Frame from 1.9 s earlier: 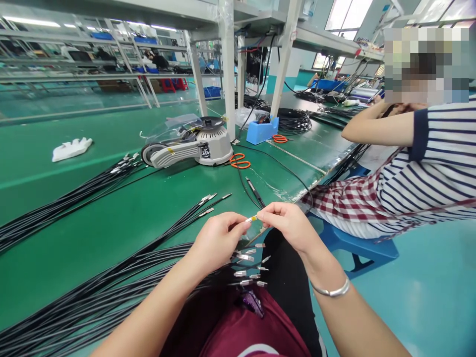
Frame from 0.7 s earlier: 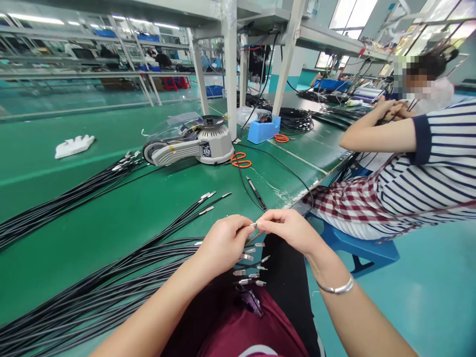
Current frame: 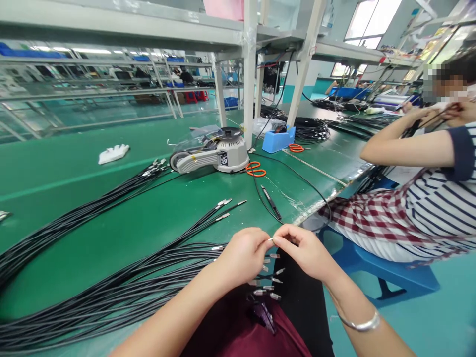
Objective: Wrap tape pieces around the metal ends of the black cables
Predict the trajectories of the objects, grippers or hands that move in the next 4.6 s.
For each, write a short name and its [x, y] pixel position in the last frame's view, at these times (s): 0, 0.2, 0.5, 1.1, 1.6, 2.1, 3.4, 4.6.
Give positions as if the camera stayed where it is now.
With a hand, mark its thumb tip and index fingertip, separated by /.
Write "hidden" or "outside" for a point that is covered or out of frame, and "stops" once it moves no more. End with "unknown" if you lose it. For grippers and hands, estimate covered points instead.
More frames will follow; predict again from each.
black cable with metal ends: [222, 217] [222, 219] [222, 222] [216, 214] [215, 211] [209, 207] [211, 211] [209, 212]
yellow tape piece: hidden hidden hidden hidden hidden [241, 125] [216, 215] [214, 214]
left hand: [272, 242]/[272, 255] [239, 221]/[242, 223] [219, 223]/[221, 229] [209, 221]/[214, 220] [215, 212]/[221, 215] [211, 211]/[216, 208] [207, 219]/[215, 219] [207, 217]/[214, 213]
right hand: [274, 238]/[275, 244] [288, 257]/[290, 265] [289, 236]/[284, 238] [223, 208]/[225, 212] [238, 142]/[238, 148] [241, 119]/[241, 123] [221, 226]/[216, 216] [218, 224]/[214, 215]

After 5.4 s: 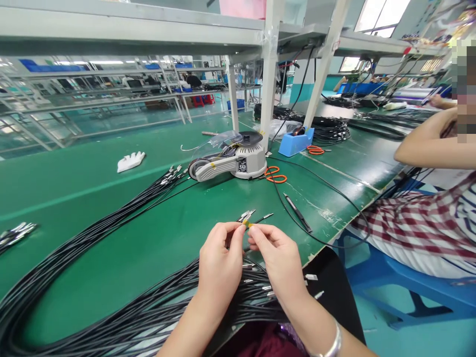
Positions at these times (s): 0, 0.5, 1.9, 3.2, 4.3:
black cable with metal ends: [245, 225] [243, 224] [257, 241] [276, 267] [287, 268]
yellow tape piece: [248, 225] [243, 225] [257, 242] [283, 262] hidden
left hand: [244, 228]/[245, 232] [243, 226]/[243, 232] [257, 246]/[254, 258] [272, 272]/[275, 277] [289, 270]/[288, 284]
right hand: [254, 228]/[248, 228] [249, 225]/[244, 227] [264, 234]/[256, 236] [291, 259]/[292, 263] [294, 264]/[295, 271]

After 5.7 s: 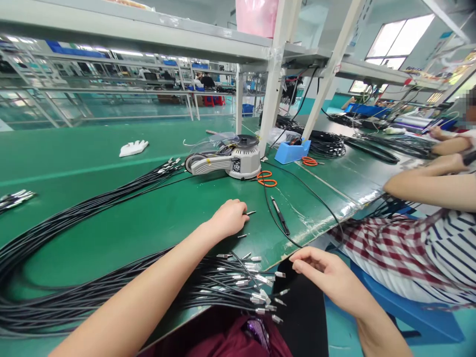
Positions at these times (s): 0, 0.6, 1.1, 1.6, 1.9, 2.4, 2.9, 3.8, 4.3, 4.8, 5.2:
black cable with metal ends: [242, 236] [239, 224] [239, 228] hidden hidden hidden hidden hidden hidden hidden hidden
black cable with metal ends: [251, 212] [251, 212] [251, 212] [251, 212] [254, 215] [261, 235] [266, 229] [257, 217] [247, 209] [243, 204] [252, 206]
yellow tape piece: hidden hidden hidden hidden hidden hidden hidden hidden hidden [259, 133] [265, 218]
left hand: [247, 216]/[247, 216] [237, 228]/[239, 231] [240, 229]/[238, 236] [243, 224]/[246, 224] [250, 213]/[252, 217] [255, 229]/[259, 224] [262, 231]/[264, 236] [253, 223]/[251, 233] [247, 213]/[249, 217] [243, 209]/[243, 213] [249, 217]/[249, 213]
right hand: [295, 262]/[291, 264] [248, 227]/[245, 226] [241, 226]/[242, 231] [259, 254]/[258, 260] [270, 222]/[266, 220] [275, 220]/[270, 220] [271, 225]/[266, 222] [261, 214]/[263, 221] [264, 138]/[262, 142] [263, 125]/[261, 128] [271, 225]/[266, 220]

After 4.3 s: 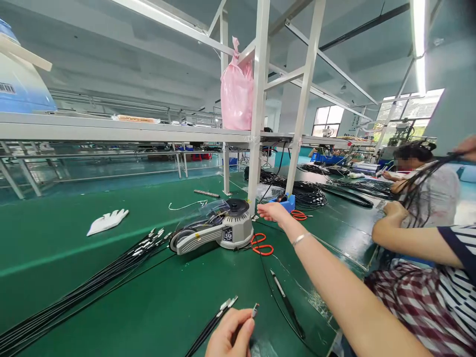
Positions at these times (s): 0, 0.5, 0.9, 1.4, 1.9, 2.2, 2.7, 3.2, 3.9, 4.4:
black cable with metal ends: [254, 310] [249, 306] [260, 308] [267, 318] [268, 318] [268, 317] [265, 315] [266, 316] [266, 320] [268, 323]
yellow tape piece: hidden [252, 200] [279, 325] [271, 332] [269, 329] [270, 330] [268, 324] [266, 319] [265, 324] [265, 324]
left hand: [255, 317]/[256, 317] [250, 313]/[249, 313] [258, 325]/[257, 314] [261, 334]/[263, 338] [262, 337]/[269, 334] [262, 337]/[268, 325] [260, 331]/[261, 323] [261, 334]/[265, 327] [263, 329]/[263, 338] [265, 330]/[268, 348]
right hand: [258, 205]/[257, 208] [255, 192]/[253, 194] [290, 340]/[281, 327] outside/[271, 333] [279, 356]/[271, 328] [278, 355]/[270, 329] [278, 353]/[269, 328] [275, 335]/[274, 328] [272, 330]/[270, 336] [272, 329]/[271, 336]

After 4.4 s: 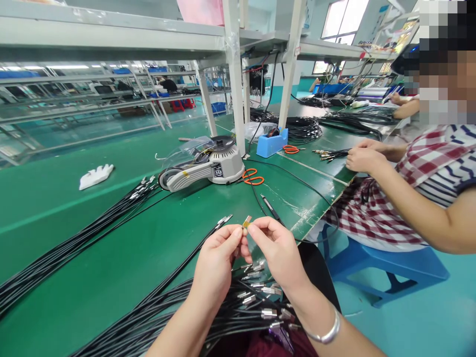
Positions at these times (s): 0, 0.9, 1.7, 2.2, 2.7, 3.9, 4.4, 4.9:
black cable with metal ends: [246, 223] [253, 251] [274, 249] [274, 252] [279, 258] [285, 262] [284, 265] [282, 253]
yellow tape piece: [245, 225] [253, 251] [267, 250] [274, 250] [280, 256] hidden hidden hidden
left hand: [244, 229]/[248, 239] [254, 253]/[245, 273] [277, 256]/[276, 269] [233, 277]/[238, 267] [253, 280]/[254, 279] [285, 268]/[284, 269] [282, 267]/[283, 274] [280, 252]/[282, 262]
right hand: [251, 228]/[250, 232] [253, 248]/[253, 249] [278, 251]/[275, 252] [283, 249]/[283, 249] [287, 257]/[287, 257] [291, 266]/[288, 261] [289, 266]/[287, 267] [286, 253]/[286, 254]

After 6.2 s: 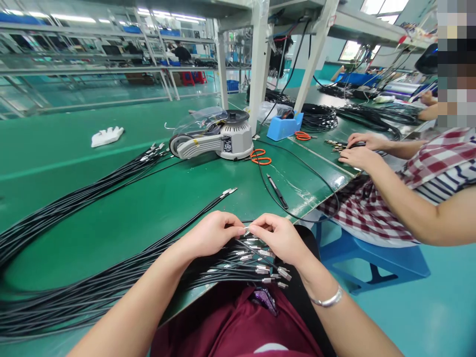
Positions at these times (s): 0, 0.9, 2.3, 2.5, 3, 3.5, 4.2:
left hand: [246, 229]/[244, 238] [248, 229]/[247, 234] [253, 239]/[254, 218] [253, 240]/[254, 222] [229, 194]/[230, 198] [216, 183]/[219, 181] [224, 200]/[230, 199]
right hand: [251, 227]/[251, 233] [254, 225]/[252, 226] [259, 230]/[260, 237] [258, 230]/[260, 239] [264, 211]/[260, 217] [246, 190]/[240, 188] [237, 192]/[235, 194]

